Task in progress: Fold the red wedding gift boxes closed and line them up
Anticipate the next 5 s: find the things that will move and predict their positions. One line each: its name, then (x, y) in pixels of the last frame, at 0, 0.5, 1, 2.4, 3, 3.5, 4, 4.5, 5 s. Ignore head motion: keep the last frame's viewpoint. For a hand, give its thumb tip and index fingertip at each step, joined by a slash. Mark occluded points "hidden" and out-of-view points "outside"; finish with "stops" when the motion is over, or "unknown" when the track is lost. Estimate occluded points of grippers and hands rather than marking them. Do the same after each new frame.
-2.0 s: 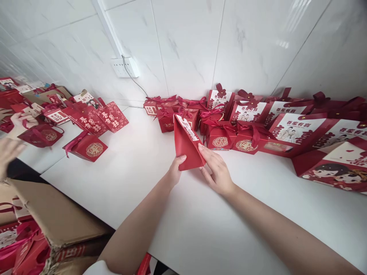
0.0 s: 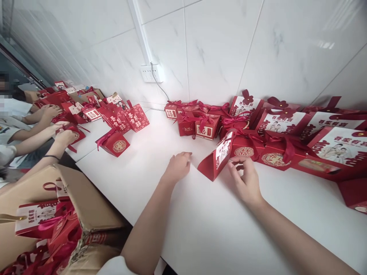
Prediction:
red triangular wedding gift box: (217, 157) (212, 151) (209, 153) (206, 151) (203, 152) (201, 153) (201, 155) (202, 151) (201, 152)
left hand: (195, 162)/(197, 155) (207, 152)/(206, 146) (194, 145)/(196, 149) unknown
right hand: (231, 165)/(232, 163) (234, 159)/(236, 154) (220, 169)/(225, 176) (221, 182)/(216, 174) (223, 184)/(226, 186) (218, 177)/(231, 188) (216, 178)/(224, 189) (226, 170)/(231, 184) (222, 175)/(232, 184)

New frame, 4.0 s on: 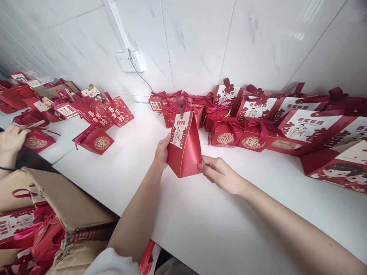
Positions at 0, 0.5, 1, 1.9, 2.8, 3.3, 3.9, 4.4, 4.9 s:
red triangular wedding gift box: (184, 145) (185, 141) (184, 142) (185, 142) (180, 135) (188, 140) (193, 147) (188, 147) (189, 147)
left hand: (171, 132)/(180, 137) (170, 131)/(178, 134) (169, 131)/(178, 135) (173, 133)/(180, 136) (163, 136)/(171, 134) (168, 136)/(177, 144) (177, 136)/(183, 144) (173, 134)/(182, 139) (176, 135)/(185, 135)
right hand: (199, 165)/(207, 174) (208, 156)/(213, 169) (204, 161)/(213, 169) (203, 163)/(213, 170) (201, 157)/(199, 149) (198, 158)/(207, 168) (201, 160)/(209, 173) (202, 160)/(210, 169) (206, 159)/(211, 169)

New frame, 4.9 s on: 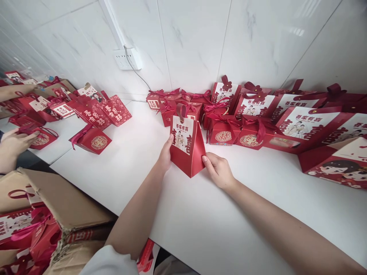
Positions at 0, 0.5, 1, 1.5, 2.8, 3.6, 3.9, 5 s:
red triangular wedding gift box: (187, 146) (191, 151) (194, 151) (194, 149) (194, 145) (195, 146) (193, 152) (197, 159)
left hand: (173, 134)/(183, 134) (176, 136)/(177, 139) (176, 135)/(177, 128) (187, 141)/(179, 123) (177, 136)/(188, 136) (179, 136)/(188, 138) (179, 135)/(185, 134) (190, 145)/(190, 138)
right hand: (204, 157)/(209, 167) (212, 150)/(210, 151) (209, 150)/(206, 143) (210, 148)/(205, 145) (211, 147)/(204, 143) (212, 148)/(205, 146) (211, 152)/(209, 149) (216, 139)/(215, 139)

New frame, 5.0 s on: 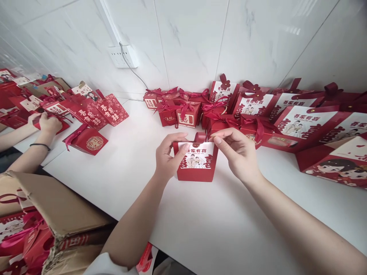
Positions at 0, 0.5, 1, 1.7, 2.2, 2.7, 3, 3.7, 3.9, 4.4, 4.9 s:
red triangular wedding gift box: (196, 160) (197, 162) (198, 163) (199, 165) (201, 166) (205, 168) (209, 172) (205, 176) (206, 178) (190, 156) (180, 147)
left hand: (188, 146)/(188, 138) (192, 151)/(195, 144) (195, 150)/(195, 146) (196, 152)/(196, 151) (195, 154)/(198, 152) (207, 160)/(205, 156) (210, 163)/(204, 166) (207, 162)/(205, 166) (209, 167)/(204, 170) (176, 134)/(181, 140) (158, 130)/(168, 133)
right hand: (215, 139)/(214, 140) (206, 148)/(207, 148) (205, 150)/(206, 146) (201, 155)/(202, 150) (204, 154)/(201, 153) (210, 160)/(202, 146) (208, 155)/(212, 155) (206, 159)/(210, 155) (209, 155)/(212, 158) (213, 145)/(203, 141) (192, 176)/(193, 145)

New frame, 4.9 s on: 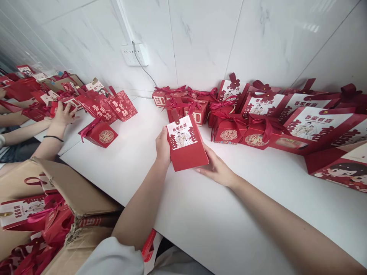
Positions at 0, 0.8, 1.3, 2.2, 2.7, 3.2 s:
red triangular wedding gift box: (186, 143) (185, 149) (186, 149) (186, 150) (197, 139) (194, 137)
left hand: (167, 126)/(176, 130) (179, 133)/(174, 121) (180, 133)/(178, 130) (181, 133)/(178, 128) (193, 136)/(198, 128) (184, 134)/(197, 132)
right hand: (198, 171)/(200, 141) (196, 173)/(193, 148) (196, 173)/(194, 148) (198, 172)/(195, 148) (204, 159)/(207, 144) (204, 157)/(205, 144)

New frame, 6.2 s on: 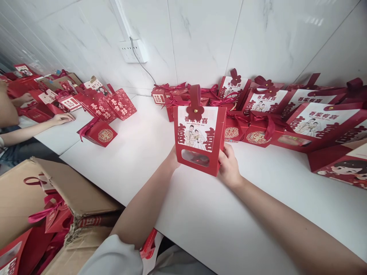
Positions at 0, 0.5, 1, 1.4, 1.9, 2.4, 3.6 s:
red triangular wedding gift box: (199, 139) (202, 137) (204, 135) (200, 131) (197, 138) (195, 143) (192, 140)

